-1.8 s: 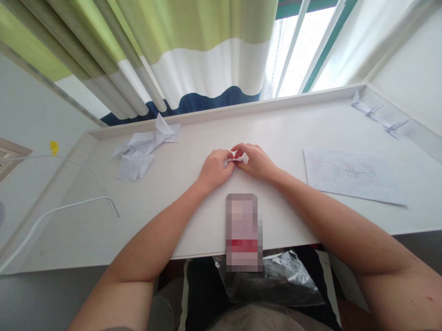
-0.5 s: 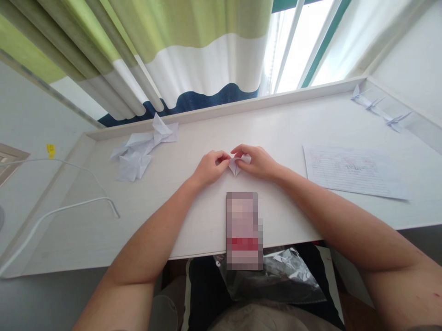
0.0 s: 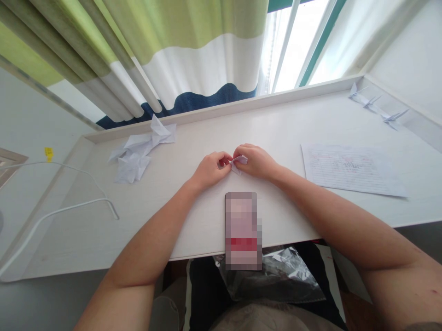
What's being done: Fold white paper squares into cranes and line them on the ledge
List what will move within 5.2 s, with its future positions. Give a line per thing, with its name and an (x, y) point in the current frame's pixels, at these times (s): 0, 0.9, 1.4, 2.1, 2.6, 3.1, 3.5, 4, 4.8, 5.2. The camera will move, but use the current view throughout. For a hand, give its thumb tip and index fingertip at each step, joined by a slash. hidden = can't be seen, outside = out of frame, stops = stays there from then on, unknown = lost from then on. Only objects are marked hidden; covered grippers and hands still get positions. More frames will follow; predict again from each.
left hand: (230, 166)/(233, 163) (228, 161)/(231, 162) (236, 164)/(233, 157) (237, 166)/(235, 155) (242, 172)/(240, 157) (232, 165)/(240, 159) (232, 163)/(239, 161) (234, 162)/(236, 164) (235, 165)/(237, 166) (228, 158)/(232, 159)
right hand: (237, 162)/(235, 163) (239, 159)/(233, 157) (240, 161)/(235, 158) (243, 161)/(240, 157) (244, 158)/(244, 158) (242, 157)/(241, 157) (244, 161)/(242, 161) (240, 161)/(240, 165) (246, 159)/(237, 160) (240, 160)/(234, 159)

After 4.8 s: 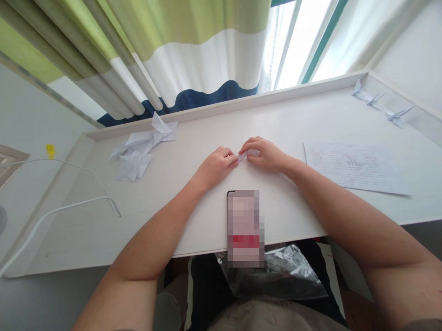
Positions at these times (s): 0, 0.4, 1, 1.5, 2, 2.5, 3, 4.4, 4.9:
left hand: (236, 163)/(239, 163) (230, 155)/(234, 157) (234, 157)/(237, 154) (241, 156)/(237, 155) (243, 154)/(236, 162) (241, 152)/(236, 160) (236, 151)/(232, 156) (231, 166)/(239, 161) (233, 167)/(241, 164)
right hand: (247, 157)/(238, 158) (241, 157)/(235, 157) (241, 151)/(239, 155) (236, 152)/(237, 154) (234, 154)/(238, 159) (235, 149)/(242, 156) (239, 146)/(243, 152) (238, 156)/(237, 158) (240, 157)/(238, 158)

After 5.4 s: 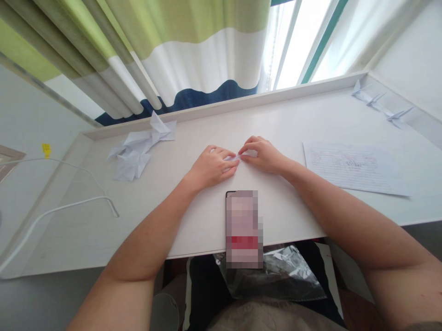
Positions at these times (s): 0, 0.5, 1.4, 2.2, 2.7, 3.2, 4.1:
left hand: (234, 168)/(238, 166) (235, 164)/(236, 165) (232, 160)/(236, 156) (231, 159)/(235, 164) (238, 171)/(236, 165) (229, 167)/(236, 165) (230, 161)/(233, 163)
right hand: (241, 156)/(238, 157) (239, 162)/(237, 165) (238, 158)/(236, 154) (246, 161)/(236, 165) (238, 165)/(236, 168) (237, 165)/(235, 168) (236, 160)/(236, 164)

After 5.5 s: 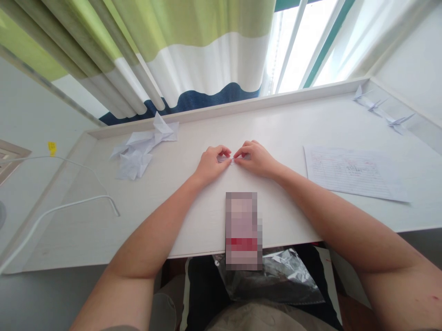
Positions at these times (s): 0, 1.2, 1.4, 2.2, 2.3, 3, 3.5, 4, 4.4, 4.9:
left hand: (229, 161)/(231, 157) (229, 161)/(232, 162) (226, 164)/(234, 161) (234, 161)/(234, 161) (234, 161)/(234, 162) (232, 168)/(236, 157) (233, 157)/(233, 157) (237, 157)/(235, 157) stops

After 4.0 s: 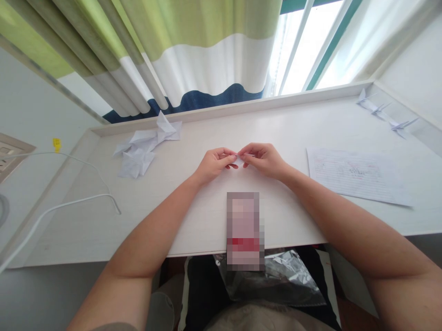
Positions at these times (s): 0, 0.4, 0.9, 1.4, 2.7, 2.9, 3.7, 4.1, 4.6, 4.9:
partly folded white paper crane: (238, 159) (239, 161) (238, 163) (239, 160) (242, 156) (242, 157) (240, 154) (239, 153) (242, 151) (241, 145)
left hand: (240, 157)/(237, 158) (240, 160)/(238, 158) (242, 158)/(238, 161) (241, 155)/(235, 161) (242, 160)/(240, 158) (243, 159)/(239, 159) (244, 157)/(238, 157) (245, 155)/(238, 157) (245, 153)/(240, 159) (244, 147)/(240, 155)
right hand: (238, 156)/(237, 159) (239, 157)/(240, 160) (240, 161)/(240, 161) (240, 156)/(239, 157) (239, 160)/(238, 156) (237, 161)/(237, 159) (238, 155)/(240, 159) (237, 155)/(240, 158) (237, 154)/(240, 152) (237, 146)/(240, 156)

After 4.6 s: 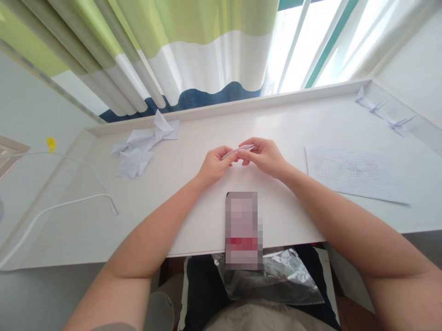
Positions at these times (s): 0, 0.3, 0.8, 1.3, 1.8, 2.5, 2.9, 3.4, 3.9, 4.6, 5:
left hand: (243, 152)/(238, 158) (242, 146)/(238, 154) (243, 153)/(243, 163) (247, 166)/(250, 161) (247, 163)/(240, 160) (243, 162)/(239, 164) (241, 163)/(235, 165) (245, 169)/(242, 160) (242, 168)/(244, 165) (238, 159)/(239, 160) (239, 161)/(239, 154)
right hand: (235, 153)/(238, 151) (235, 145)/(238, 155) (237, 146)/(241, 157) (238, 144)/(253, 160) (238, 147)/(250, 161) (237, 149)/(247, 159) (238, 154)/(245, 163) (237, 150)/(249, 162) (238, 151)/(249, 164) (238, 155)/(245, 169) (234, 152)/(243, 167)

